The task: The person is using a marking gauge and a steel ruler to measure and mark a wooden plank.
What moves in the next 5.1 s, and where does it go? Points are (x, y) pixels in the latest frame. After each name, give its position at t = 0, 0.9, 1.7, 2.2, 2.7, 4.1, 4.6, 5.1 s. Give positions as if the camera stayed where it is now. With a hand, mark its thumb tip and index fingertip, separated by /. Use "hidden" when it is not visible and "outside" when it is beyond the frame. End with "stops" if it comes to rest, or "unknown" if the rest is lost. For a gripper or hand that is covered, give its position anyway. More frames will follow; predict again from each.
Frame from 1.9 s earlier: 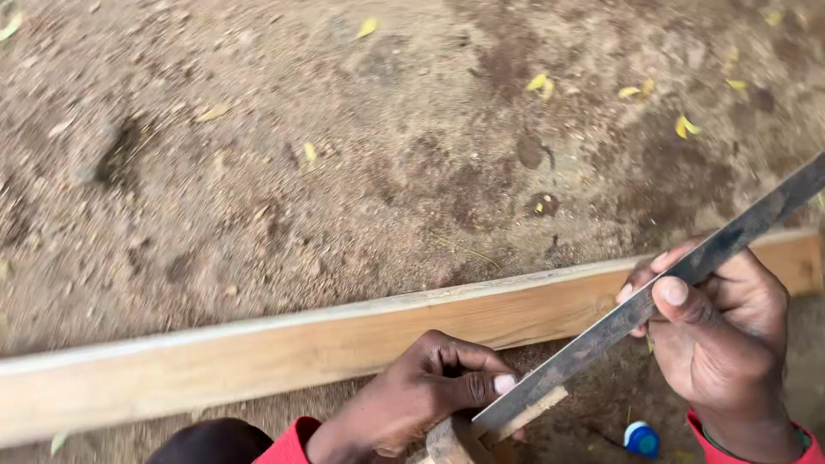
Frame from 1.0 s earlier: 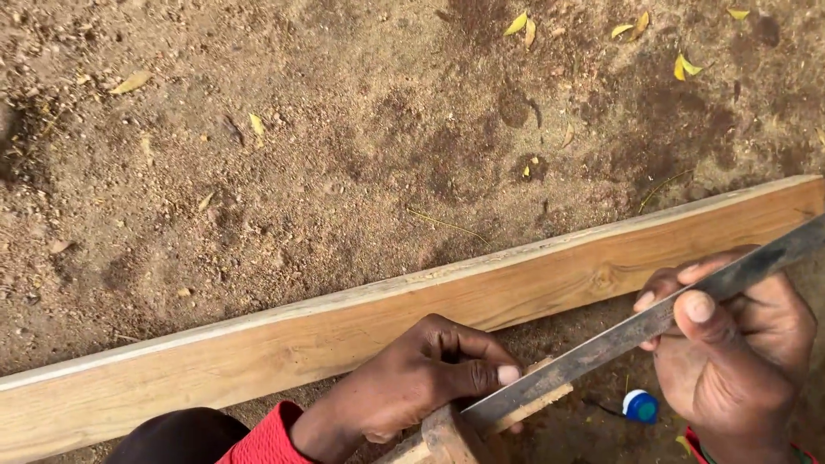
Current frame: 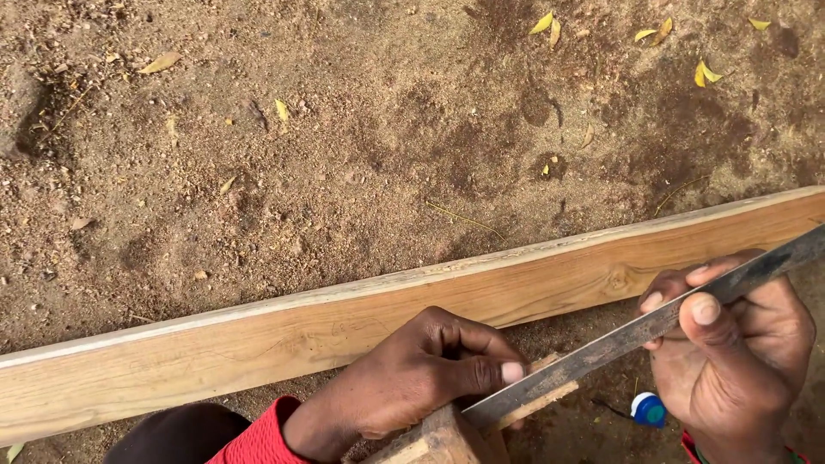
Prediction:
wooden marking gauge: (454, 438) (455, 442) (451, 438) (449, 440) (448, 437) (446, 438) (505, 285) (518, 321)
steel ruler: (670, 316) (662, 309) (661, 310) (654, 308) (647, 302) (637, 303) (700, 406) (701, 428)
left hand: (515, 376)/(528, 389) (505, 378)/(521, 380) (503, 371)/(518, 379) (497, 375)/(514, 378) (495, 370)/(512, 372) (490, 368)/(505, 372) (476, 327)/(526, 305) (496, 341)/(513, 327)
right hand: (709, 303)/(700, 299) (690, 295)/(688, 293) (690, 296)/(688, 291) (679, 296)/(676, 292) (671, 291)/(671, 288) (658, 290)/(657, 276) (516, 441)/(515, 420) (443, 421)/(438, 398)

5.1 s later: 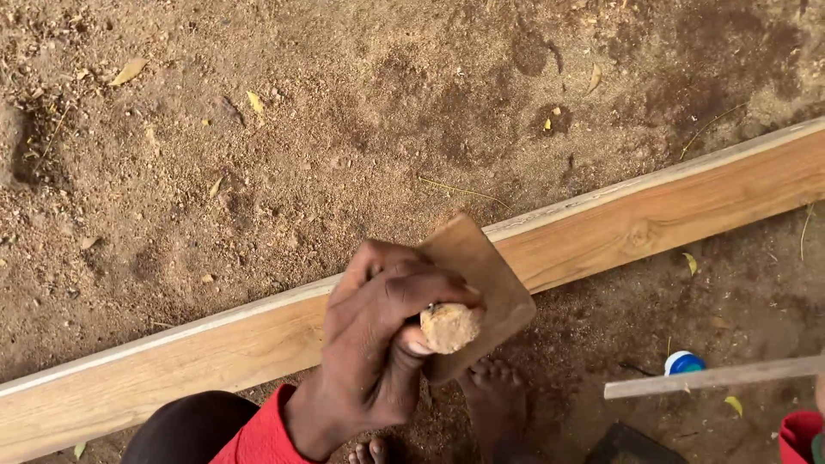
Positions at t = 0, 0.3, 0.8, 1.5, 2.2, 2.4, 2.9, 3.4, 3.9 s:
wooden marking gauge: (474, 296) (486, 304) (503, 324) (494, 328) (489, 285) (501, 327) (498, 305) (492, 321) (437, 290)
steel ruler: (754, 372) (713, 330) (556, 228) (546, 275) (544, 239) (546, 261) (538, 253) (523, 261) (598, 281)
left hand: (453, 321)/(468, 305) (494, 370)/(489, 317) (501, 360)/(507, 316) (485, 324)/(494, 283) (466, 322)/(472, 275) (499, 364)/(508, 314) (499, 336)/(486, 297) (482, 308)/(473, 263) (415, 239)/(444, 235)
right hand: (471, 385)/(464, 363) (468, 392)/(466, 374) (561, 303)/(562, 271) (538, 248)/(541, 236) (547, 269)/(545, 245) (541, 278)/(538, 263) (535, 264)/(529, 256) (522, 248)/(527, 217) (601, 261)/(561, 247)

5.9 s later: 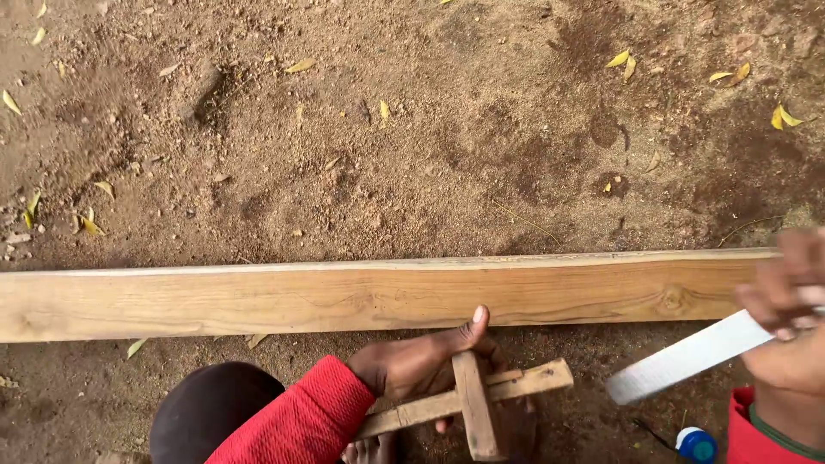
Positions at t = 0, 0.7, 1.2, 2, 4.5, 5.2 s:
wooden marking gauge: (472, 402) (472, 360) (471, 341) (470, 335) (524, 282) (561, 337)
steel ruler: hidden (576, 337) (569, 334) (566, 315) (567, 271) (603, 280)
left hand: (477, 310)/(501, 373) (489, 428)/(488, 313) (511, 395)/(474, 290) (512, 391)/(464, 283) unknown

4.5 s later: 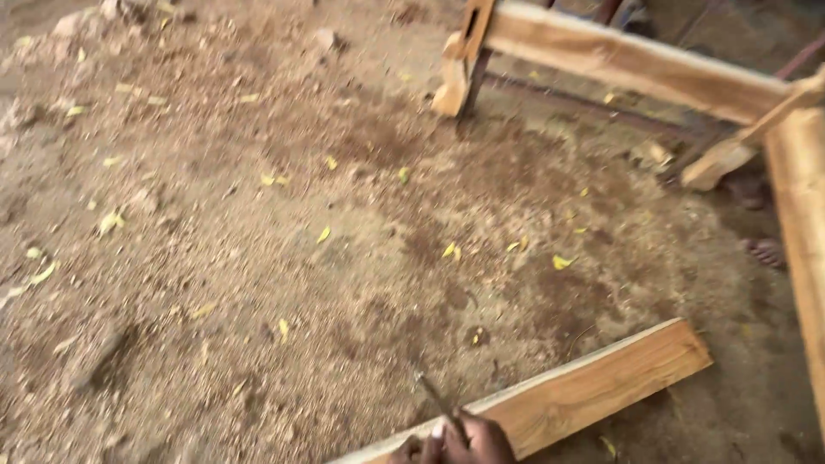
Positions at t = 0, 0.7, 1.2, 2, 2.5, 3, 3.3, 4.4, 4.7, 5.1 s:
wooden marking gauge: (432, 456) outside outside outside (425, 445) outside outside outside outside outside
steel ruler: (458, 428) (470, 419) (480, 432) (477, 409) (512, 347) (488, 366) (473, 379) (472, 375) (465, 382) (473, 407)
right hand: (445, 423)/(448, 419) (456, 423)/(459, 436) (463, 422)/(469, 437) (468, 416)/(471, 434) (499, 349)/(479, 356) unknown

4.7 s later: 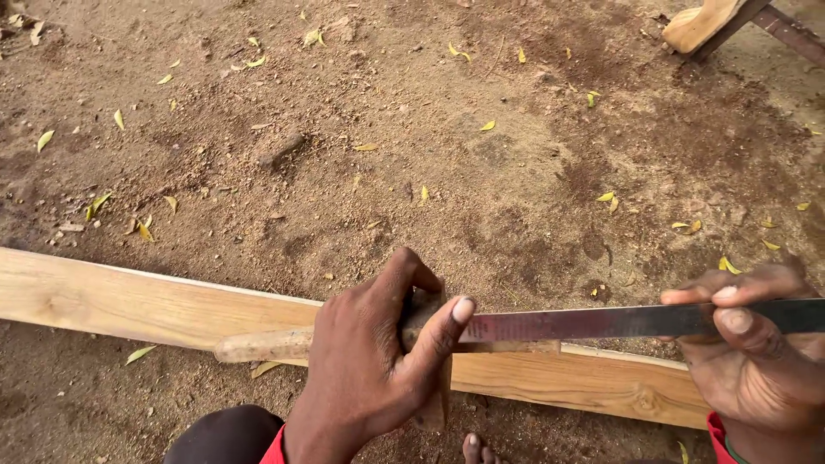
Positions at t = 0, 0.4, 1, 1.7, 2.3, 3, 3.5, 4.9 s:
steel ruler: (660, 321) (644, 348) (645, 332) (645, 321) (642, 327) (631, 330) stops
left hand: (469, 304)/(433, 302) (460, 302)/(429, 307) (452, 287)/(427, 310) (460, 292)/(433, 311) (452, 292)/(427, 311) (438, 286)/(421, 314) (433, 283)/(418, 314) (446, 297)/(431, 311)
right hand: (733, 317)/(727, 306) (780, 378)/(755, 362) (725, 345)/(784, 345) (706, 322)/(764, 334) (698, 330)/(755, 337) (675, 335)/(724, 337) (666, 335)/(715, 340) (677, 333)/(726, 341)

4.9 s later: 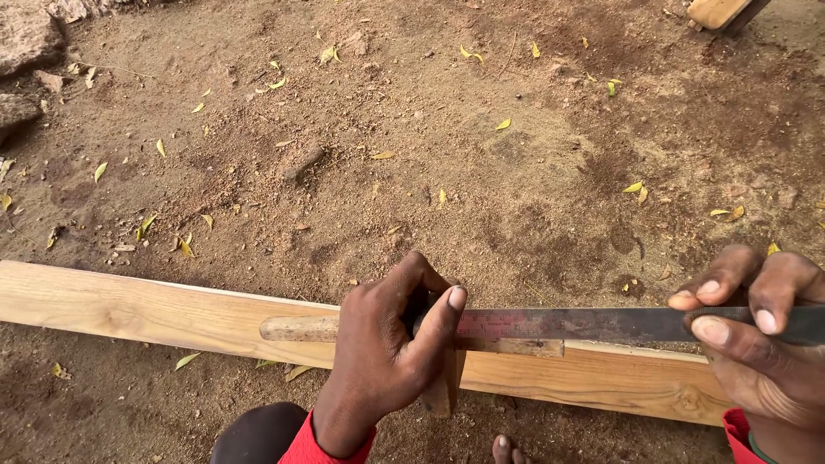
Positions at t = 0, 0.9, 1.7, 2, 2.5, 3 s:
right hand: (708, 327)/(760, 334) (702, 335)/(756, 338) (692, 342)/(740, 352) stops

